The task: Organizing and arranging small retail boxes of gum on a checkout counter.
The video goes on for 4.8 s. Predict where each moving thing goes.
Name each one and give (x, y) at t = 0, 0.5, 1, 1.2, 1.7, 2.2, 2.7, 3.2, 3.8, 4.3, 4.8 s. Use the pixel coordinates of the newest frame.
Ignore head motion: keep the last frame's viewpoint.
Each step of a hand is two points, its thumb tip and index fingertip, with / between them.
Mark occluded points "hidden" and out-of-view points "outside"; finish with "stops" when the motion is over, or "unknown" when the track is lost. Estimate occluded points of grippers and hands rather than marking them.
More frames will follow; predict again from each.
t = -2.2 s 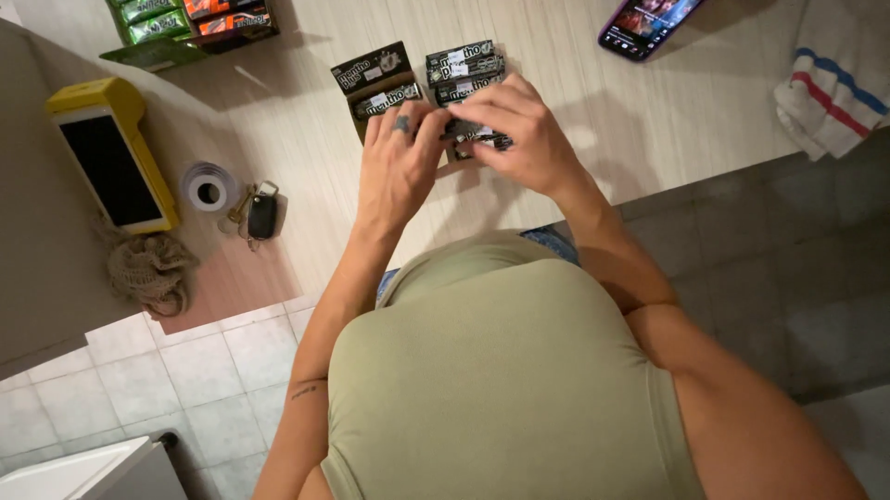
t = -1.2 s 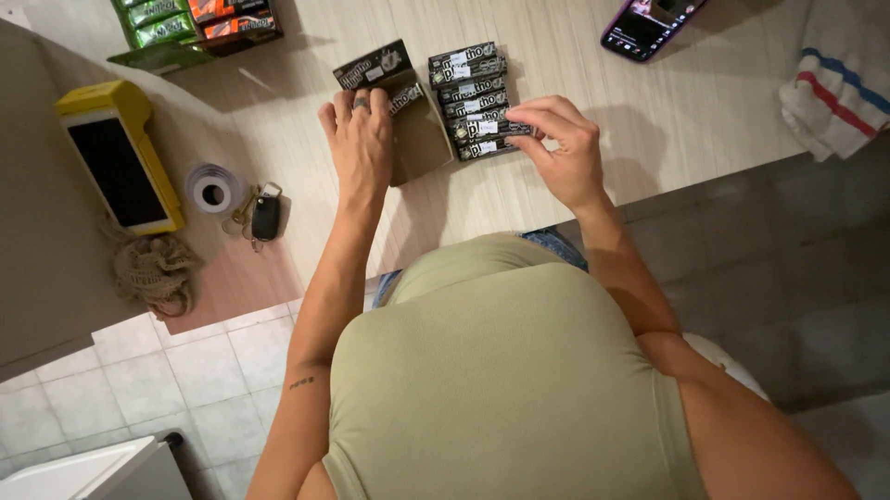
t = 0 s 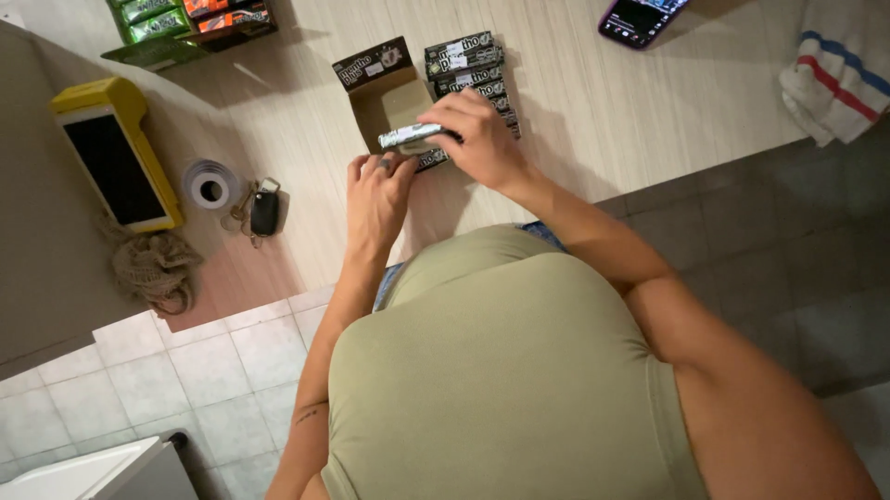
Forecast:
black gum pack: (464, 61) (464, 61) (464, 61) (463, 58) (422, 80) (407, 131) stops
black gum pack: (459, 46) (459, 46) (459, 46) (459, 46) (459, 46) (459, 46) (459, 46) (459, 46) (457, 49) (447, 21) (393, 113)
left hand: (405, 172)/(413, 163) (408, 171)/(413, 162) (396, 183)/(410, 160) (399, 179)/(411, 160) (392, 175)/(409, 158) (393, 180)/(409, 151) (393, 197)/(406, 143) (396, 196)/(407, 144) (394, 192)/(407, 144) (390, 190)/(406, 143) (399, 172)/(406, 142)
right hand: (428, 138)/(420, 119) (435, 131)/(424, 134) (488, 72)/(482, 38) (486, 74)/(480, 43) (449, 90)/(445, 65) (428, 128)/(417, 122) (474, 50)/(468, 32) (482, 66)/(474, 35) (470, 60)/(466, 38) (463, 30)/(460, 19) (402, 112)/(390, 102)

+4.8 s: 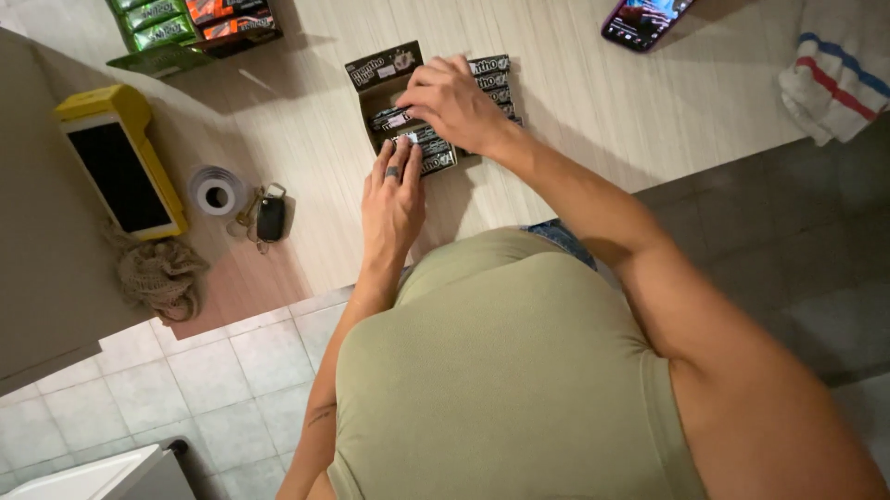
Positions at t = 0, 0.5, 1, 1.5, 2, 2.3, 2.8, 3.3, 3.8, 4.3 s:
black gum pack: (478, 67) (478, 67) (478, 67) (475, 71) (461, 57) (397, 109) (400, 114) (408, 110) stops
black gum pack: (483, 83) (483, 83) (483, 83) (483, 83) (483, 83) (483, 83) (483, 83) (483, 83) (471, 88) (395, 80)
left hand: (407, 176)/(414, 146) (403, 179)/(416, 146) (409, 176)/(418, 139) (406, 177)/(421, 141) (409, 177)/(420, 142) (407, 176)/(420, 140) (405, 179)/(421, 139) (416, 180)/(421, 133) (446, 172)/(412, 112) (444, 169)/(411, 113)
right hand: (409, 116)/(398, 107) (429, 116)/(413, 120) (461, 67)/(455, 51) (476, 82)/(474, 62) (458, 70)/(464, 49) (400, 112)/(398, 93) (421, 106)/(408, 107) (477, 92)/(480, 59) (474, 93)/(481, 81) (400, 77)/(402, 67)

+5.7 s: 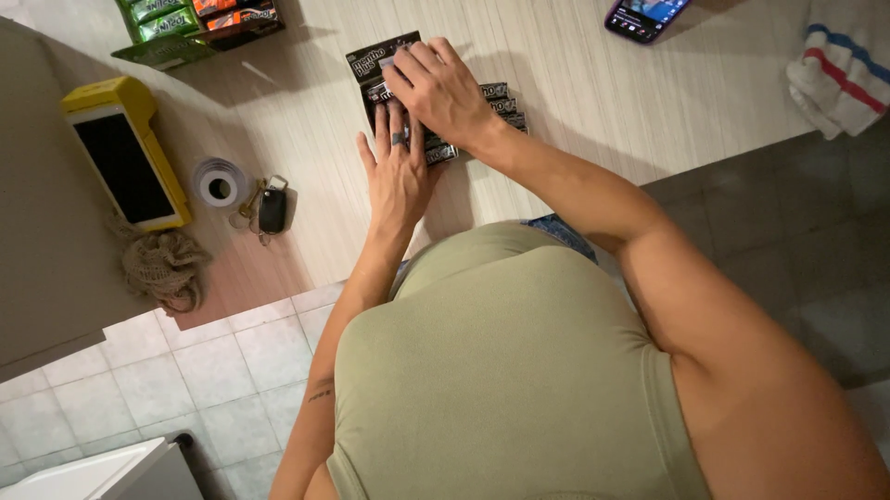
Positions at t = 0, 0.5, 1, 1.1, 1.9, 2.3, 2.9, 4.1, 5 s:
black gum pack: (484, 92) (484, 92) (484, 92) (484, 92) (484, 92) (484, 92) (475, 96) (434, 160) (412, 162)
left hand: (443, 156)/(412, 108) (430, 162)/(413, 110) (440, 163)/(415, 111) (438, 164)/(416, 112) (443, 152)/(384, 97) (437, 148)/(373, 93) (417, 157)/(372, 115) (395, 175)/(408, 162) (390, 178)/(408, 161)
right hand: (401, 69)/(398, 73) (408, 71)/(389, 69) (413, 74)/(408, 82) (412, 76)/(411, 85) (438, 91)/(425, 60) (444, 102)/(417, 64) (482, 110)/(487, 87) (449, 145)/(435, 137) (490, 120)/(492, 105)

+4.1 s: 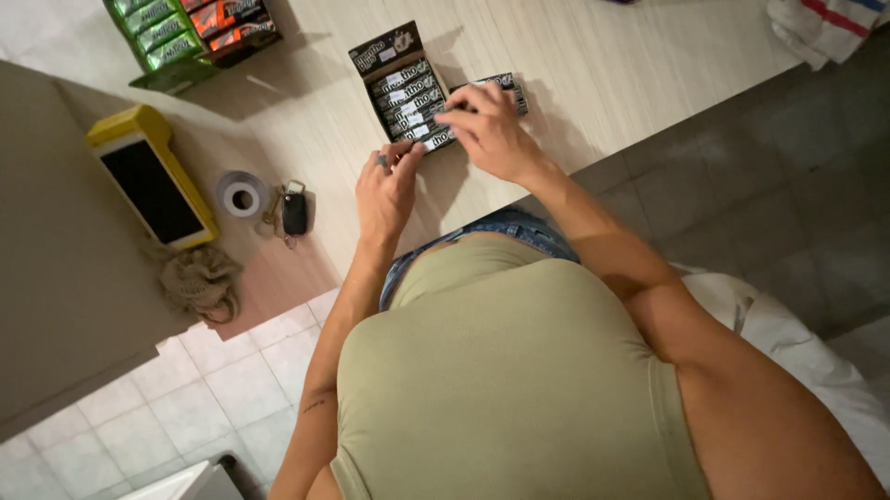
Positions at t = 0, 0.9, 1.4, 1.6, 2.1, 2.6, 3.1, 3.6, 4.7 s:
black gum pack: (444, 137) (417, 142) stops
black gum pack: (484, 86) (476, 87) (413, 113) (416, 121) (417, 128) stops
black gum pack: (487, 99) (487, 99) (487, 99) (487, 99) (487, 99) (487, 99) (487, 99) (485, 96) (406, 108)
right hand: (453, 125)/(439, 119) (488, 97)/(488, 82) (428, 122)/(414, 105) (435, 121)/(423, 115) (442, 141)/(427, 115) (448, 149)/(435, 113) (474, 124)/(454, 92) (488, 117)/(490, 91) (419, 117)/(405, 105)

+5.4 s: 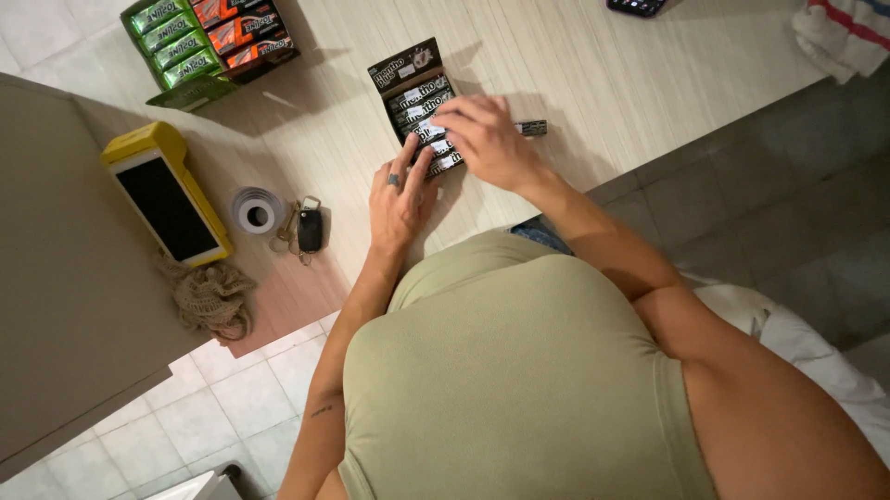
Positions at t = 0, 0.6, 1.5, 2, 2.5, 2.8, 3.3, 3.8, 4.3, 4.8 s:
black cardboard Mentho Plus display box: (421, 108) (421, 108) (426, 113) (424, 114) (446, 134) (456, 151) (496, 187) (540, 295) (440, 301) (319, 256)
black gum pack: (517, 129) (515, 120) (429, 122) (429, 122) hidden hidden hidden hidden hidden hidden
left hand: (434, 174)/(428, 150) (430, 178)/(427, 152) (449, 179)/(384, 126) (454, 177)/(392, 123) (480, 189)/(415, 111) (484, 202)/(429, 126) (486, 250)/(467, 151) (519, 345)/(531, 238) (403, 347)/(385, 279) (316, 347)/(233, 295)
right hand: (453, 134)/(435, 124) (527, 127)/(523, 109) (461, 119)/(472, 76) (450, 136)/(465, 91) (476, 149)/(495, 107) (489, 180)/(515, 132) (561, 126)/(552, 110) (541, 270)/(487, 254) (466, 276)/(410, 244) (364, 266)/(335, 204)

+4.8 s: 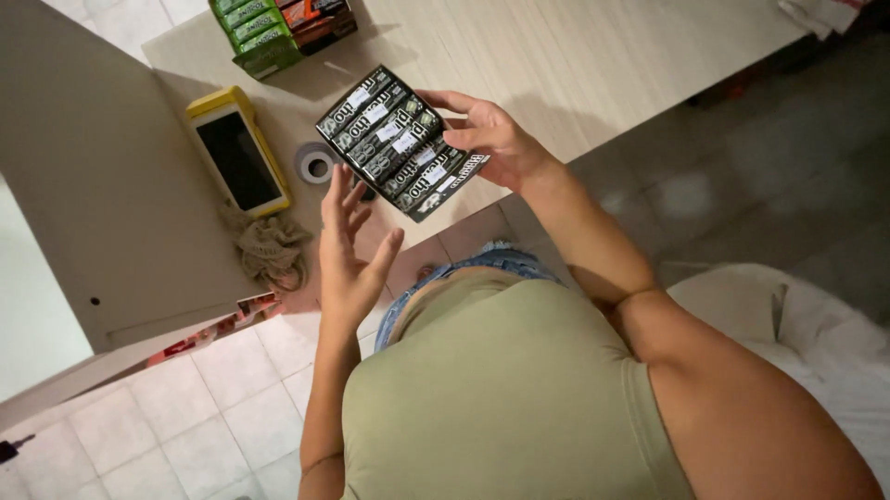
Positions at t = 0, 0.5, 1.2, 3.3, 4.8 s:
black cardboard Mentho Plus display box: (400, 143) (379, 172) (355, 191) hidden hidden
left hand: (397, 230)/(331, 166) (381, 250)/(321, 185) (357, 255)/(295, 198) (268, 333)/(232, 295) (367, 64)/outside
right hand: (446, 139)/(414, 99) (416, 161)/(409, 129) (408, 195)/(393, 148) unknown

